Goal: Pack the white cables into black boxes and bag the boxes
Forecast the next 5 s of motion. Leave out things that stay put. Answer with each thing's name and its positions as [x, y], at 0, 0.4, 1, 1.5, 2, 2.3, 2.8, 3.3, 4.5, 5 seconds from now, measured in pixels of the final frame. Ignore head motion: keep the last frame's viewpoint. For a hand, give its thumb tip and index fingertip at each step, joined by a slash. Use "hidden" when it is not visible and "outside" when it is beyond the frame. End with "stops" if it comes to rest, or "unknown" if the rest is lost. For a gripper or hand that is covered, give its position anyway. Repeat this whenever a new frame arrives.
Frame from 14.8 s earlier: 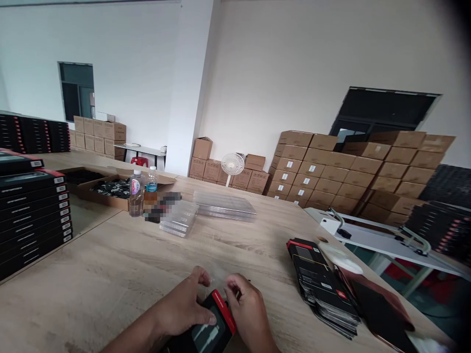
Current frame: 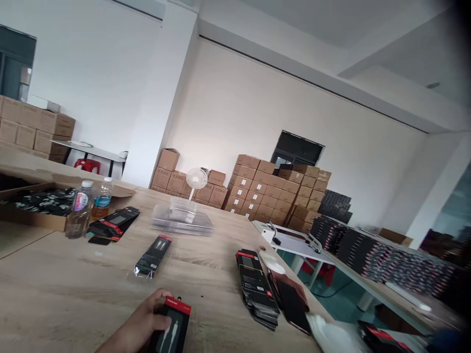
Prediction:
black cable box with red top: [169, 329] [168, 338] [159, 345] [157, 340] [157, 339] [166, 347] [163, 341] [162, 335] [161, 332] [171, 315]
clear plastic bag: hidden hidden [178, 301] [171, 306] [184, 294] [184, 289] [183, 285] [184, 287] [178, 292] [180, 283]
left hand: [171, 322]/[174, 301] [169, 323]/[173, 320] [176, 318]/[168, 331] [176, 297]/[176, 305] [172, 304]/[170, 311] [169, 333]/[177, 314] [168, 319]/[167, 294] [171, 308]/[175, 295] [171, 301]/[175, 293] [170, 284]/[170, 275]

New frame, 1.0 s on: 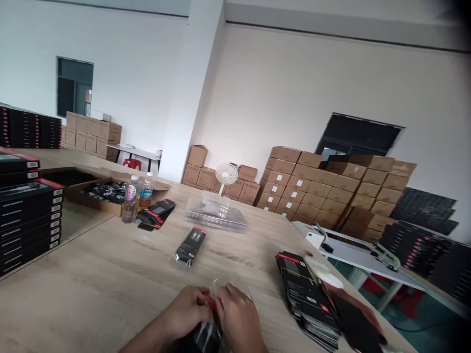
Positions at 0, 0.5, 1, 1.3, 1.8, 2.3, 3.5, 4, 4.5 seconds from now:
black cable box with red top: [204, 333] [201, 328] [201, 327] [211, 337] [206, 330] [205, 325] [204, 321] [214, 308] [218, 312]
clear plastic bag: [219, 294] [212, 299] [224, 289] [224, 283] [222, 280] [224, 281] [218, 286] [222, 278] [225, 287]
left hand: [218, 312]/[211, 323] [217, 291]/[217, 298] [214, 297]/[212, 303] [213, 325]/[219, 307] [210, 310]/[207, 285] [213, 300]/[215, 288] [212, 294]/[215, 286] [212, 277]/[210, 268] [210, 312]/[208, 297]
right hand: [222, 294]/[218, 300] [222, 307]/[221, 314] [237, 289]/[233, 291] [237, 288]/[234, 292] [230, 294]/[225, 301] [235, 295]/[229, 298] [233, 304]/[231, 312] [235, 285]/[232, 296] [227, 311]/[223, 289]

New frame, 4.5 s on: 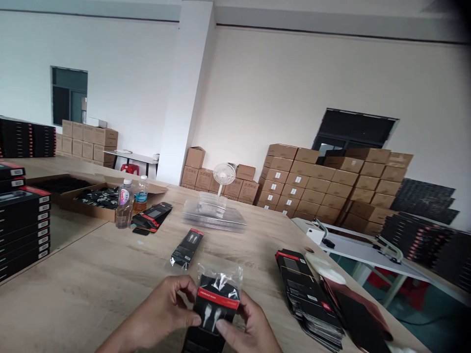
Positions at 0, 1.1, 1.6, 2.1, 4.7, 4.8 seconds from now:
black cable box with red top: [211, 317] [216, 317] [236, 304] [227, 299] [191, 242] [191, 242]
black cable box with red top: hidden hidden hidden hidden [188, 295] [180, 304]
clear plastic bag: [219, 289] [221, 297] [237, 298] [227, 299] hidden hidden
right hand: [221, 315]/[217, 291] [215, 339]/[205, 306] [250, 282]/[244, 274] [242, 285]/[233, 283] unknown

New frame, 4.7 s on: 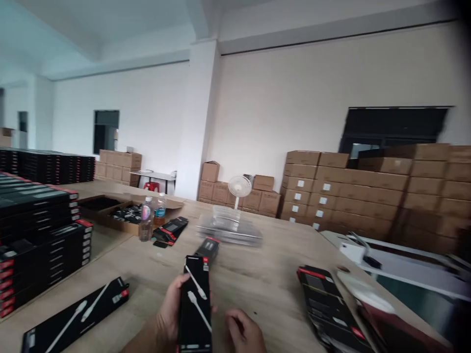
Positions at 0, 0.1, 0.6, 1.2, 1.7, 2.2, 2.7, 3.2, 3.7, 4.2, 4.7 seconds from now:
black cable box with red top: [195, 304] [188, 312] [206, 339] [207, 352] outside outside [204, 350] outside outside [211, 342] [216, 351]
clear plastic bag: hidden hidden outside outside [221, 313] [216, 335] [226, 312] [241, 309] [241, 304] [232, 301] [230, 304]
left hand: [188, 273]/[206, 275] [186, 270]/[208, 282] [211, 307]/[214, 294] [214, 328]/[222, 314] [225, 332]/[219, 343] [223, 323]/[213, 336] [219, 315]/[214, 329] outside/[220, 334] [216, 338]/[216, 309] [215, 325]/[225, 314] [217, 336]/[228, 338]

